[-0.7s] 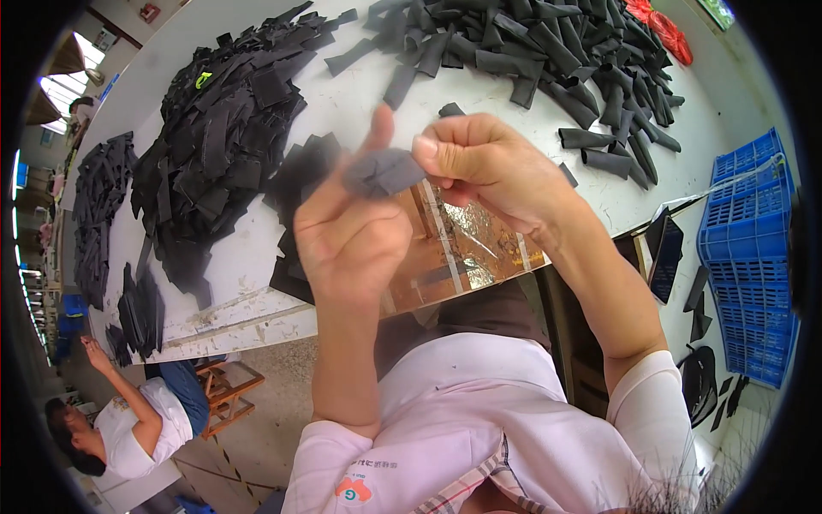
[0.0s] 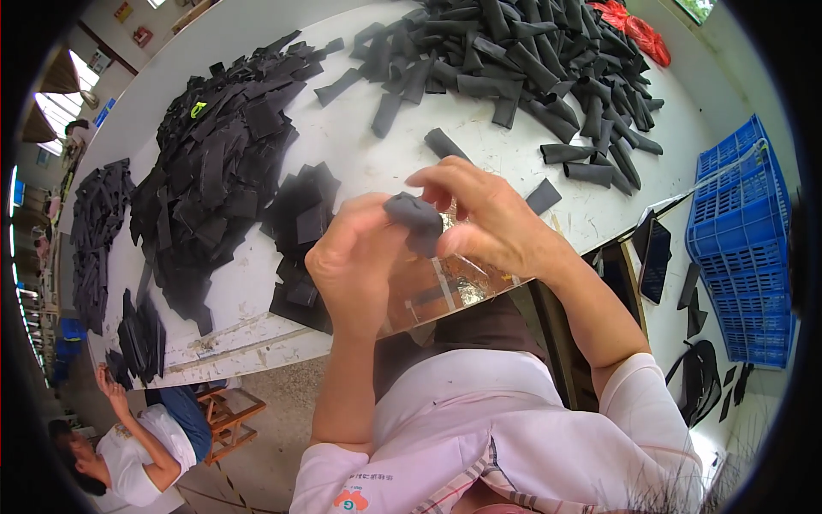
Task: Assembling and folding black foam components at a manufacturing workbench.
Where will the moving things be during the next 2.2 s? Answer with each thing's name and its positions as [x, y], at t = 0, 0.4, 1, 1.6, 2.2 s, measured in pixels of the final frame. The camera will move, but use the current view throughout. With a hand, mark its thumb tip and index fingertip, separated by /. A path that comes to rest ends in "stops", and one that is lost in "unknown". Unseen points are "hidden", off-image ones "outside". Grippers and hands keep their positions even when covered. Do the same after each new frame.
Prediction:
black foam sleeve: [415, 221] [397, 222] [409, 214] [408, 222] [386, 239]
left hand: [406, 232]/[404, 211] [392, 226]/[388, 203] [423, 214]/[414, 195] [413, 218]/[408, 212] [344, 221]/[346, 207]
right hand: [425, 230]/[434, 208] [418, 243]/[423, 231] [422, 253]/[429, 243] [412, 254]/[430, 242] [407, 264]/[431, 250]

